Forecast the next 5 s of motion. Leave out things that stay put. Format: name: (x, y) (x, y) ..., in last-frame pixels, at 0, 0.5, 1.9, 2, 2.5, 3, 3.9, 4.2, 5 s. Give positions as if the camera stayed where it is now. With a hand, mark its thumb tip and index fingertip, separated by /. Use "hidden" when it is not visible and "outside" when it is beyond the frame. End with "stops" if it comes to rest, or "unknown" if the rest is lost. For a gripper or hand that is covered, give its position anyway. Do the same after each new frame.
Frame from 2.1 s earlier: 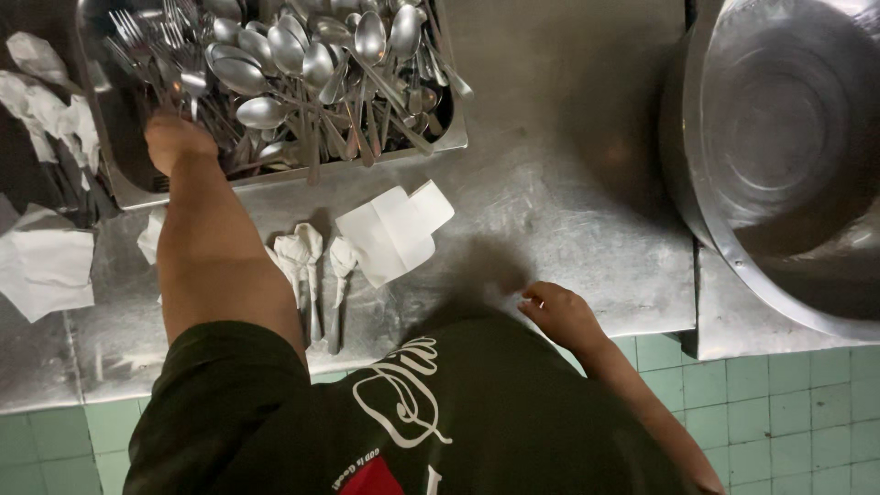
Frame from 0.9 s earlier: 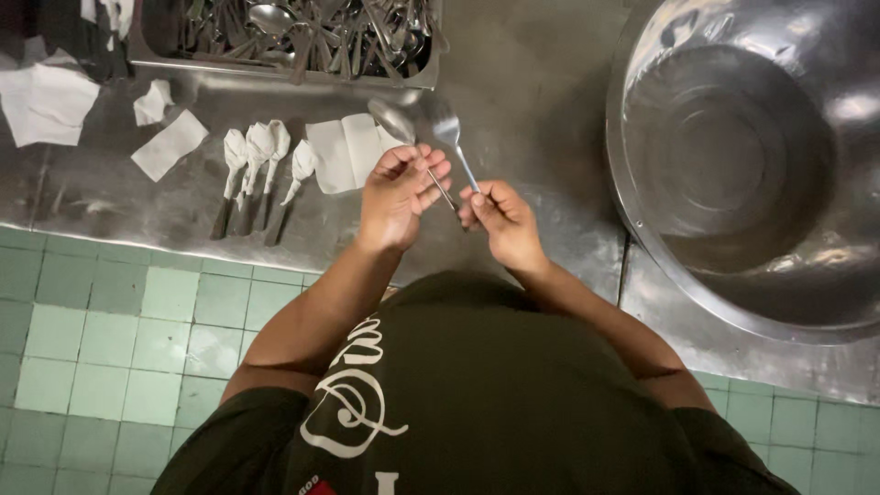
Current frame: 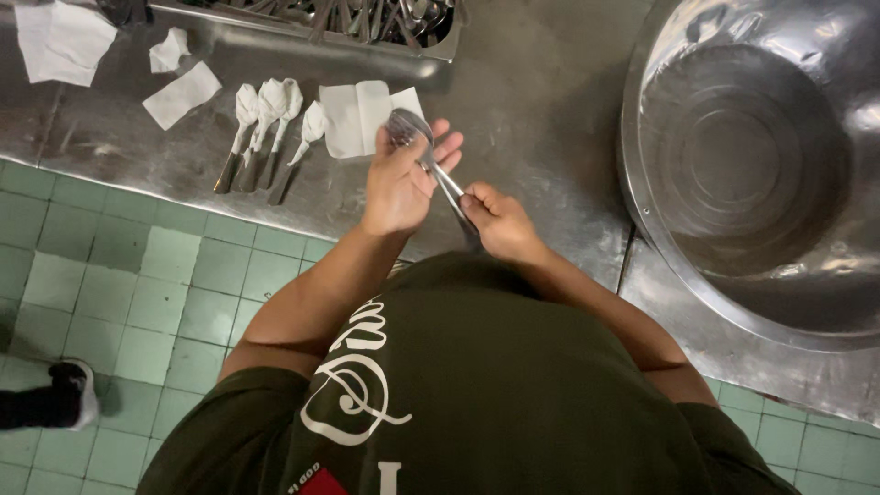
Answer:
metal spoon: (430, 165) (431, 167) (519, 189) (512, 196) (531, 222) (535, 219) hidden hidden hidden
metal fork: (440, 172) (436, 173) (522, 194) (515, 201) (534, 225) (537, 222) hidden hidden hidden
white paper napkin: (355, 118) (355, 118) (472, 176) (467, 178) (474, 121) stops
white paper napkin: hidden hidden (397, 113) (397, 113) (397, 113) (402, 109) (458, 184) (459, 211) (457, 189)
left hand: (417, 141)/(409, 122) (392, 118)/(406, 107) (445, 205)/(456, 177) (435, 211)/(441, 186) (393, 143)/(388, 123) (391, 129)/(387, 124) (428, 143)/(456, 141) (448, 196)/(447, 178) (431, 181)/(409, 165)
right hand: (461, 201)/(459, 206) (462, 210)/(464, 204) (531, 228)/(536, 236) (527, 234)/(533, 240) (546, 255)/(554, 252) (553, 254)/(563, 244) (475, 183)/(471, 167) (474, 199)/(472, 186) (484, 175)/(491, 165)

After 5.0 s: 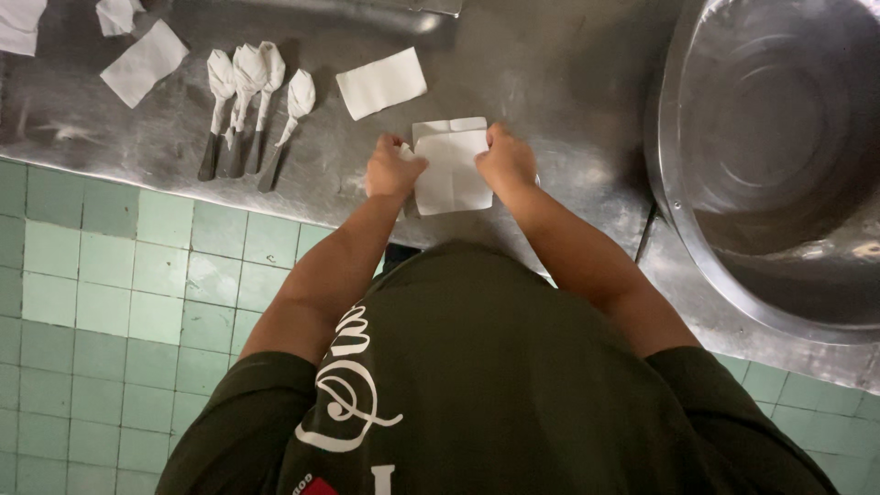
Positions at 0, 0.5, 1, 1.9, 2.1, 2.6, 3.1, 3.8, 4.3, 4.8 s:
white paper napkin: (452, 172) (454, 175) (458, 172) (470, 199) stops
white paper napkin: (406, 153) (409, 156) (406, 182) (491, 145) (503, 154) (491, 159) (401, 134) (246, 140) (406, 185) (454, 208)
folded white paper napkin: hidden hidden hidden (497, 137) (509, 149) (501, 156) (454, 134) (395, 106) (345, 99) (345, 99)
left hand: (424, 162)/(400, 144) (426, 167)/(400, 144) (399, 136)/(410, 133) (474, 148)/(480, 146) (488, 159)/(494, 156) (476, 152)/(480, 149) (376, 126)/(375, 121) (219, 141)/(221, 147) (387, 176)/(382, 173) (423, 186)/(417, 188)
right hand: (484, 154)/(491, 142) (487, 159)/(490, 143) (470, 148)/(480, 124) (491, 183)/(513, 162) (499, 183)/(519, 167) (498, 173)/(509, 161) (480, 137)/(483, 137) (410, 98)/(424, 76) (450, 191)/(444, 189) (463, 191)/(454, 192)

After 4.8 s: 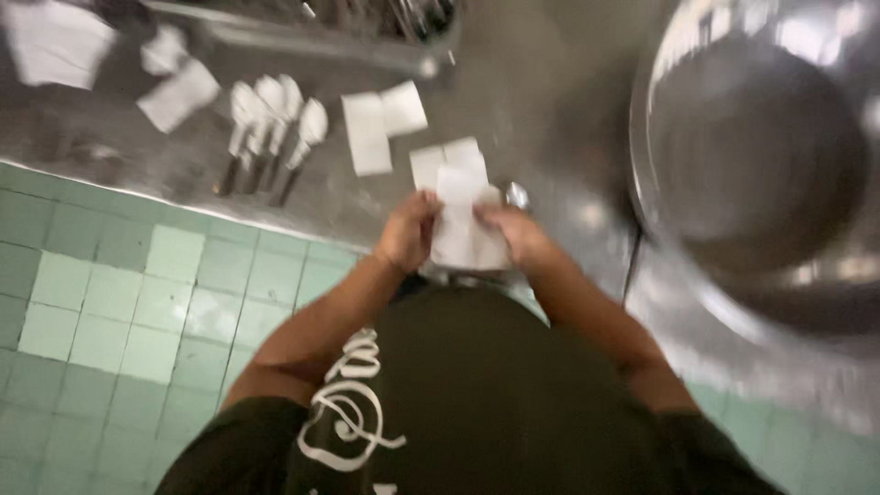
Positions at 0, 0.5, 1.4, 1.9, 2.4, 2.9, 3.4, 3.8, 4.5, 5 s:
metal spoon: (518, 198) hidden hidden hidden hidden (525, 210) (463, 189) stops
metal fork: hidden hidden hidden hidden hidden (530, 217) (473, 194) (469, 189) stops
white paper napkin: (467, 223) (464, 202) (458, 200) (458, 194) stops
left hand: (440, 200)/(434, 202) (432, 197)/(435, 190) (431, 202)/(432, 188) (433, 204)/(433, 188) (433, 211)/(431, 191) (442, 214)/(444, 193) (454, 181)/(455, 166) (439, 173)/(439, 159) (425, 166)/(411, 145) (436, 180)/(439, 176)
right hand: (476, 206)/(467, 208) (479, 191)/(483, 178) (476, 186)/(489, 180) (479, 182)/(489, 175) (500, 176)/(510, 177) (538, 235)/(547, 230) (497, 217)/(495, 207) (506, 218)/(495, 197) (496, 226)/(482, 197) (496, 227)/(481, 195)

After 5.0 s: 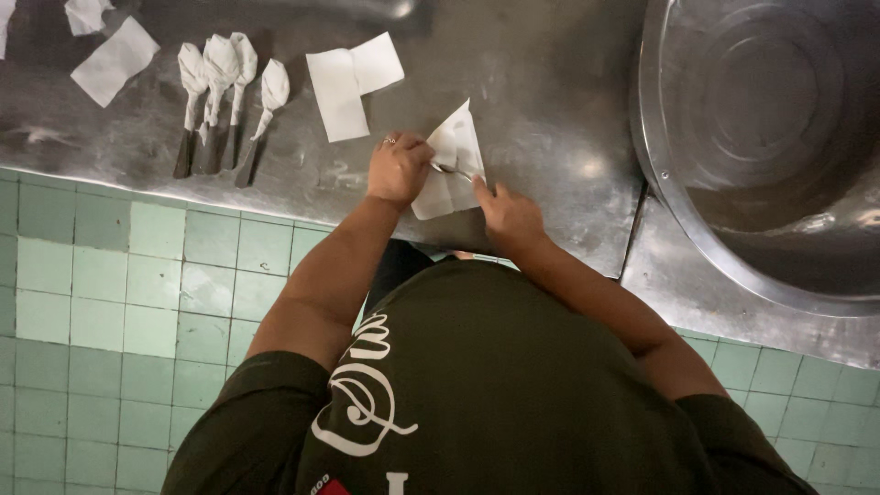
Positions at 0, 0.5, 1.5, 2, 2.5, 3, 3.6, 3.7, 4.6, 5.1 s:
metal fork: (463, 175) (468, 179) hidden hidden (417, 138) (444, 181) hidden hidden (380, 181) hidden
white paper napkin: (448, 168) (449, 173) (456, 173) (439, 131) (362, 113) (383, 129) (300, 130) (295, 129) (297, 127) (341, 129)
left hand: (427, 160)/(430, 156) (411, 171)/(435, 161) (441, 160)/(436, 143) (413, 129)/(410, 109) (339, 92)/(332, 73) (373, 118)/(360, 101) (298, 103)/(287, 80) (286, 97)/(274, 71) (284, 81)/(277, 53) (335, 101)/(335, 67)
right hand: (493, 212)/(477, 177) (499, 212)/(480, 184) (490, 222)/(476, 188) (497, 168)/(480, 141) (431, 150)/(429, 133) (390, 126)/(397, 95) (327, 145)/(311, 134) (314, 146)/(297, 131) (387, 214)/(391, 209) (395, 171)/(400, 196)

